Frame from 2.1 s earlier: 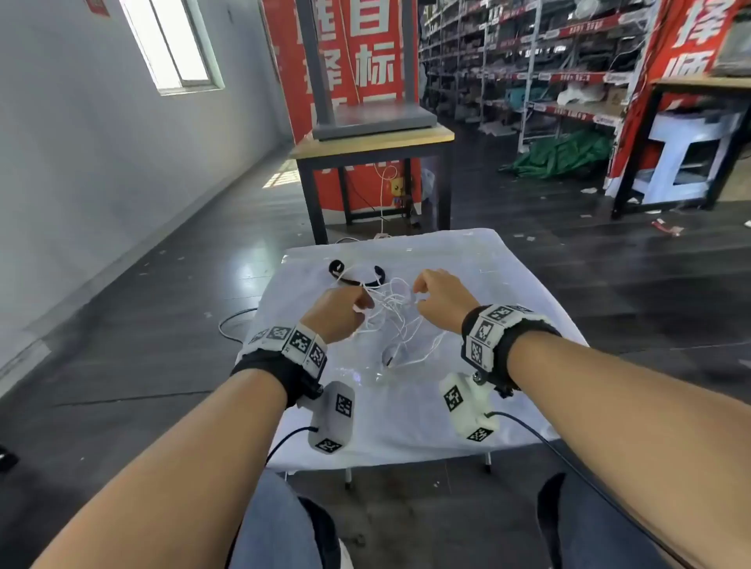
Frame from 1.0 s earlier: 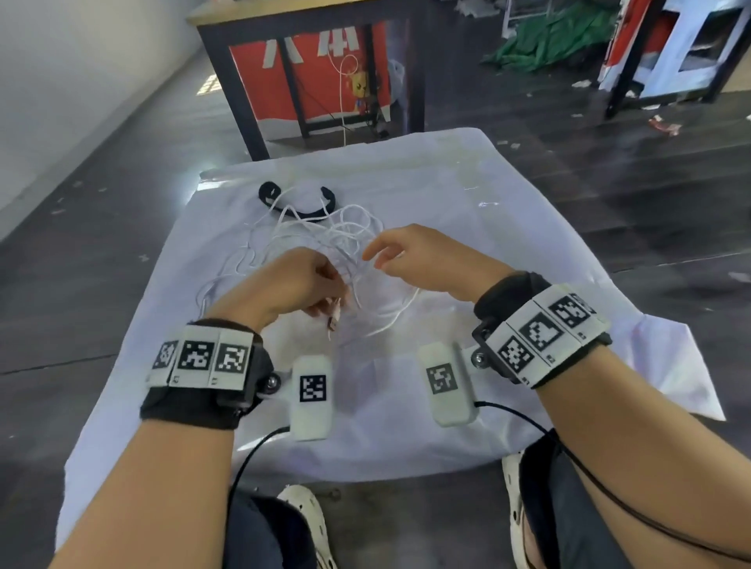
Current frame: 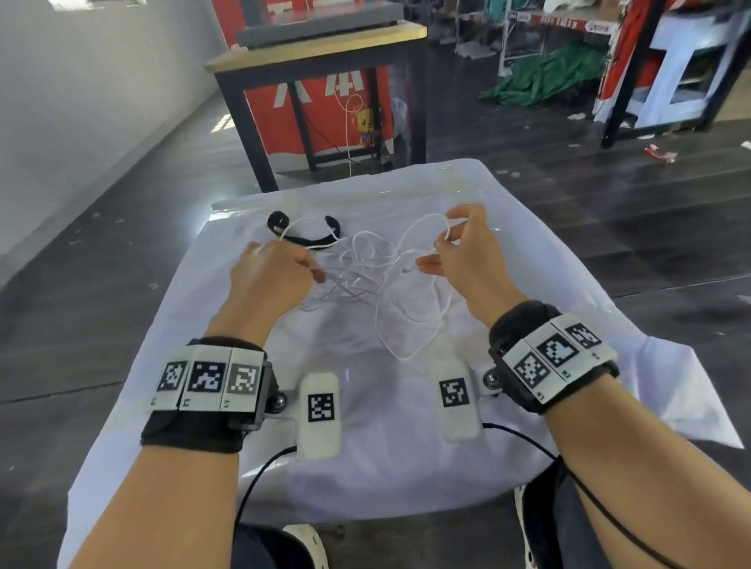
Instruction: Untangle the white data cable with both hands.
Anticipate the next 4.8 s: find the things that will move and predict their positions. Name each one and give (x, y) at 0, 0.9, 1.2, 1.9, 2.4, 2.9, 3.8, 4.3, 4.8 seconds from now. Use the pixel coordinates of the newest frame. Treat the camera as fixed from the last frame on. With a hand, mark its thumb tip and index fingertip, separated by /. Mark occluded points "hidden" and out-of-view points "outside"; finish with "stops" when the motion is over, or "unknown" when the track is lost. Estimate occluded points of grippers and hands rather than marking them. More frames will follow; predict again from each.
tangled white data cable: (378, 276) (354, 243) (354, 249) (359, 272) (363, 274) (358, 270) (368, 270) (378, 274) (381, 279)
left hand: (285, 268)/(324, 272) (296, 198)/(314, 197) (315, 202)/(334, 199) (299, 257)/(287, 235) (322, 246)/(324, 258) (324, 198)/(338, 210) (304, 218)/(308, 207) (355, 249)/(368, 239) (364, 247)/(375, 236)
right hand: (444, 238)/(445, 215) (459, 205)/(441, 192) (431, 235)/(423, 228) (431, 237)/(420, 225) (409, 241)/(401, 219) (402, 248)/(384, 254) (437, 231)/(418, 228) (458, 253)/(433, 252) (441, 261)/(422, 254)

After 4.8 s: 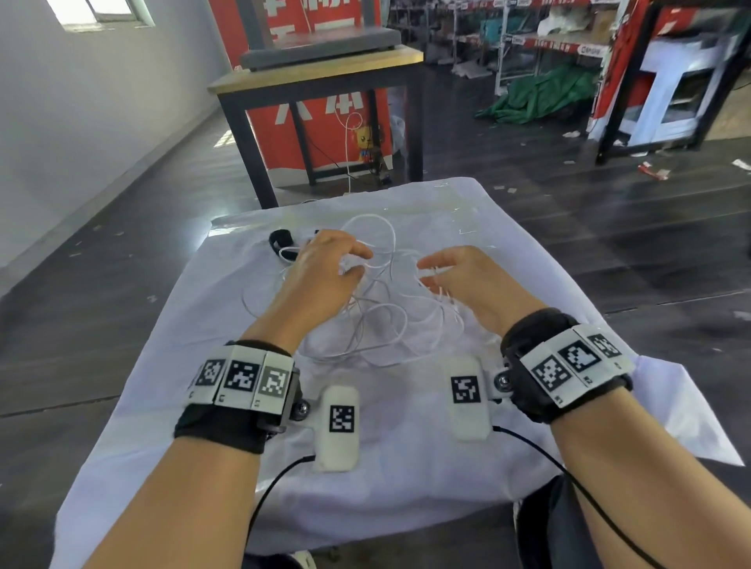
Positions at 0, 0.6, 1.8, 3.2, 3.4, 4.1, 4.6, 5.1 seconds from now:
tangled white data cable: (378, 296) (381, 301) (377, 269) (359, 287) (369, 298) (361, 300) (374, 300) (393, 259)
left hand: (361, 264)/(372, 254) (392, 290)/(394, 281) (369, 298)/(374, 301) (354, 250)/(380, 229) (360, 272)/(379, 252) (311, 329)/(302, 327) (322, 354)/(329, 321) (354, 254)/(353, 246)
right hand: (437, 279)/(418, 271) (414, 289)/(399, 272) (451, 253)/(428, 235) (396, 294)/(366, 284) (399, 294)/(382, 290) (418, 281)/(398, 286) (423, 295)/(399, 291) (377, 310)/(387, 264)

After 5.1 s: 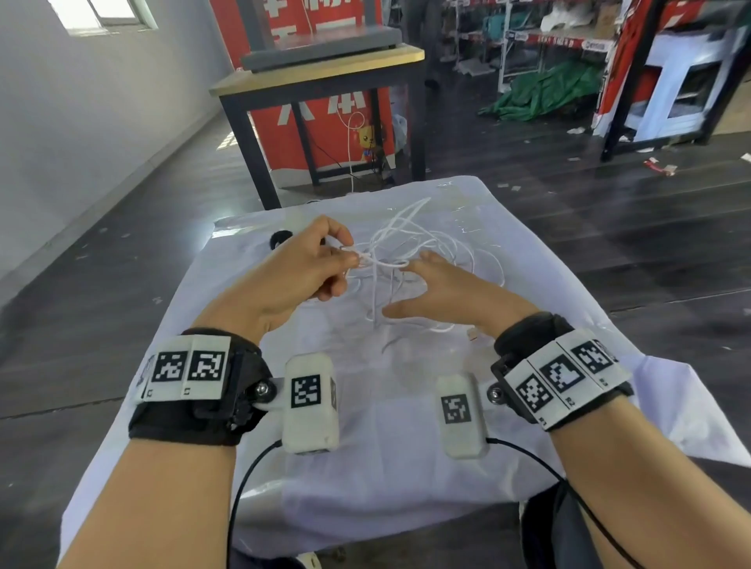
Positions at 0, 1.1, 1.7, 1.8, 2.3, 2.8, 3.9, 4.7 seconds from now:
tangled white data cable: (393, 260) (365, 292) (405, 272) (407, 265) (380, 286) (373, 296) (410, 285) (390, 313)
left hand: (354, 256)/(353, 248) (305, 219)/(319, 209) (321, 200)/(325, 187) (314, 196)/(318, 185) (283, 240)/(294, 218) (314, 225)/(332, 227) (321, 267)/(332, 284) (385, 263)/(391, 259)
right hand: (378, 312)/(388, 265) (382, 267)/(371, 237) (352, 305)/(337, 278) (348, 315)/(342, 312) (403, 230)/(399, 250) (371, 259)/(357, 283) (509, 208)/(495, 203) (396, 281)/(375, 275)

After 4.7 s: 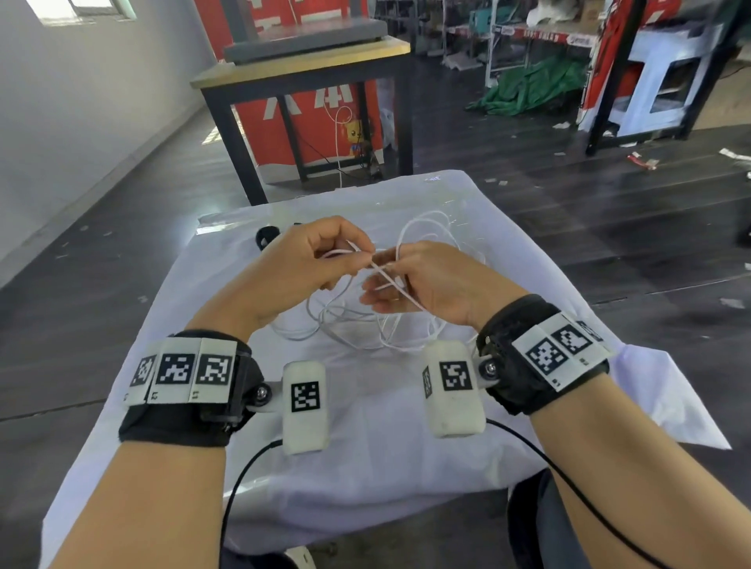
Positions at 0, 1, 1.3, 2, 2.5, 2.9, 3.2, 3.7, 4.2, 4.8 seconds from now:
tangled white data cable: (375, 307) (371, 304) (371, 298) (337, 312) (335, 308) (327, 311) (328, 305) (337, 292) (341, 298) (325, 294)
left hand: (369, 258)/(375, 253) (332, 264)/(355, 244) (321, 319)/(314, 275) (279, 274)/(308, 234) (251, 268)/(272, 279) (239, 282)/(258, 286) (245, 282)/(264, 289) (277, 267)/(269, 260) (325, 292)/(322, 298) (254, 289)/(264, 251)
right hand: (381, 275)/(360, 270) (368, 269)/(349, 298) (390, 240)/(387, 269) (315, 276)/(325, 309) (332, 225)/(322, 225) (343, 316)/(351, 314) (355, 317)/(365, 315) (356, 279)/(362, 293) (337, 269)/(334, 250) (347, 300)/(329, 261)

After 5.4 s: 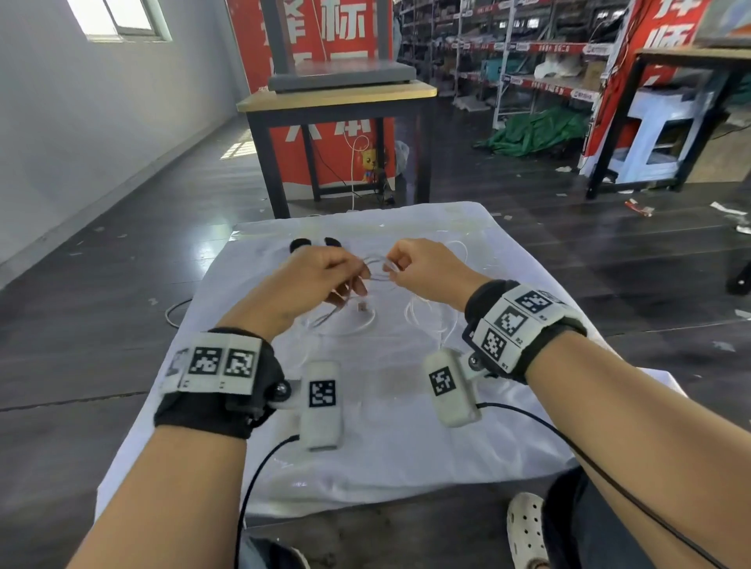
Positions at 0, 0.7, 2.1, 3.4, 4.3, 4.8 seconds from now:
tangled white data cable: (373, 293) (355, 296) (363, 287) (428, 294) (403, 298) (417, 289)
left hand: (358, 261)/(369, 278) (300, 227)/(323, 224) (229, 218)/(239, 214) (378, 296)/(379, 297) (395, 284)/(400, 285) (404, 304)/(422, 289)
right hand: (391, 270)/(386, 267) (353, 294)/(343, 271) (384, 245)/(387, 269) (479, 238)/(486, 215) (421, 290)/(405, 295) (414, 284)/(401, 318)

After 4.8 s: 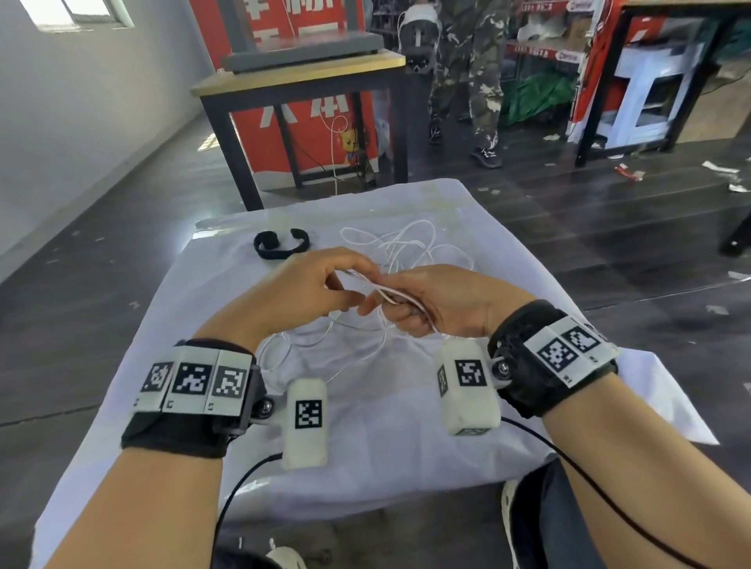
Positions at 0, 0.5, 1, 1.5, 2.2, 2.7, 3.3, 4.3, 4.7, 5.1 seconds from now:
tangled white data cable: (378, 282) (363, 291) (359, 298) (357, 302) (360, 307) (359, 302) (395, 285) (403, 287) (394, 293) (390, 293)
left hand: (366, 299)/(384, 281) (333, 268)/(346, 269) (330, 254)/(341, 266) (351, 256)/(361, 272) (339, 262)/(351, 279) (346, 241)/(363, 246) (379, 276)/(393, 272) (364, 269)/(377, 269) (345, 269)/(357, 280) (328, 338)/(360, 333)
right hand: (373, 276)/(362, 315) (377, 254)/(376, 300) (383, 270)/(365, 297) (376, 278)/(359, 299) (381, 277)/(366, 305) (378, 259)/(375, 288) (447, 204)/(457, 206) (511, 226)/(512, 202) (469, 218)/(460, 206) (436, 226)/(423, 221)

